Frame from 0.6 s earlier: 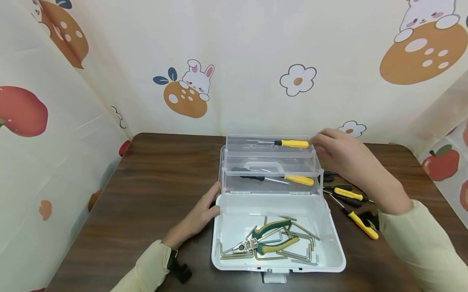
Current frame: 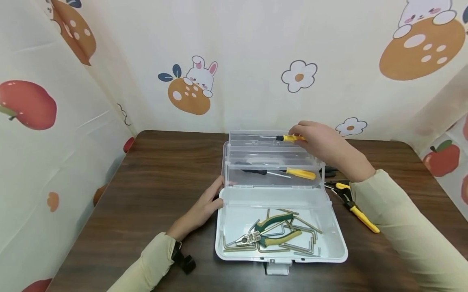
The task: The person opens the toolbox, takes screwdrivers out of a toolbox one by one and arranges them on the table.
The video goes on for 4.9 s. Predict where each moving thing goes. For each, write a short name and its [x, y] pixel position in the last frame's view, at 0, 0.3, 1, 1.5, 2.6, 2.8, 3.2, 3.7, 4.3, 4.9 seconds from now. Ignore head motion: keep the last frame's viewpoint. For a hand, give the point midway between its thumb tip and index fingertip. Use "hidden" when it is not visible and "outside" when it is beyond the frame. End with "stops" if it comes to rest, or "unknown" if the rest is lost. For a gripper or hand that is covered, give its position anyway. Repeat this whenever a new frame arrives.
yellow-handled screwdriver: [287, 138] [287, 136] [366, 169] [368, 197] [366, 208] stops
left hand: [230, 194] [227, 196] [229, 195] [231, 192] [219, 186] [222, 188] [220, 193] [219, 191] [223, 187] [226, 192]
right hand: [295, 142] [295, 139] [375, 177] [376, 204] [329, 190] [328, 193] [327, 196] [329, 195] [322, 193] [321, 194]

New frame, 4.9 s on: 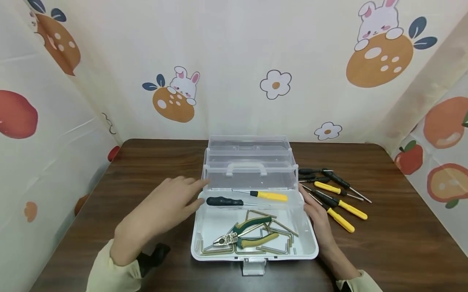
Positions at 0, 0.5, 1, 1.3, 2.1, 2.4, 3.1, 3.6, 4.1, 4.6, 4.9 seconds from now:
black-handled screwdriver: [234, 202] [235, 202] [235, 202] [235, 199] [180, 165] [168, 157] [168, 171] stops
left hand: [207, 194] [231, 202] [233, 203] [232, 204] [176, 168] [165, 161] [166, 173] [165, 170] [197, 153] [260, 190] [270, 200]

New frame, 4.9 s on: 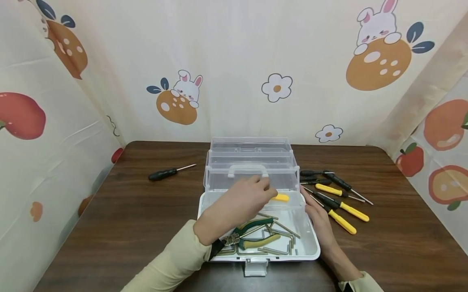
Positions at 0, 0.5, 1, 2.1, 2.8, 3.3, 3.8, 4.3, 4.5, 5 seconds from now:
yellow-handled screwdriver: [273, 196] [271, 196] [234, 170] [186, 171] [186, 174] [181, 179] stops
left hand: [271, 201] [267, 198] [233, 171] [184, 173] [188, 169] [197, 173] [203, 182] stops

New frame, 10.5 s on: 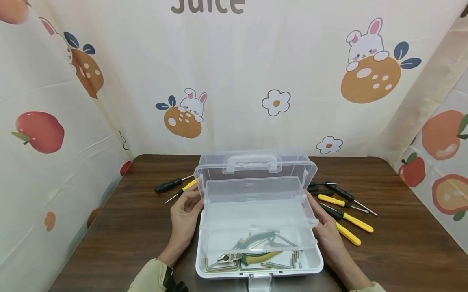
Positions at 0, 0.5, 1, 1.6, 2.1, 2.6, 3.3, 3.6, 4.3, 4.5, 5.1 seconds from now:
white plastic toolbox with clear lid: [257, 217] [258, 215] [257, 213] [257, 216] [258, 218] [258, 226] [259, 228] [257, 227] [257, 230] stops
right hand: [305, 202] [306, 201] [305, 201] [306, 201] [309, 199] [309, 201] [305, 205] [304, 207] [306, 210] [306, 211] [315, 204]

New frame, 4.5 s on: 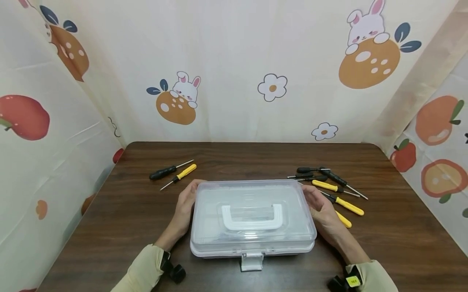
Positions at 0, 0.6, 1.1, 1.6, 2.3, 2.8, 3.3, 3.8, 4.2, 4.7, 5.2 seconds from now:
right hand: [300, 198] [310, 191] [281, 232] [249, 263] outside [241, 286] [273, 277] [279, 273] [274, 277] [259, 278] [259, 272]

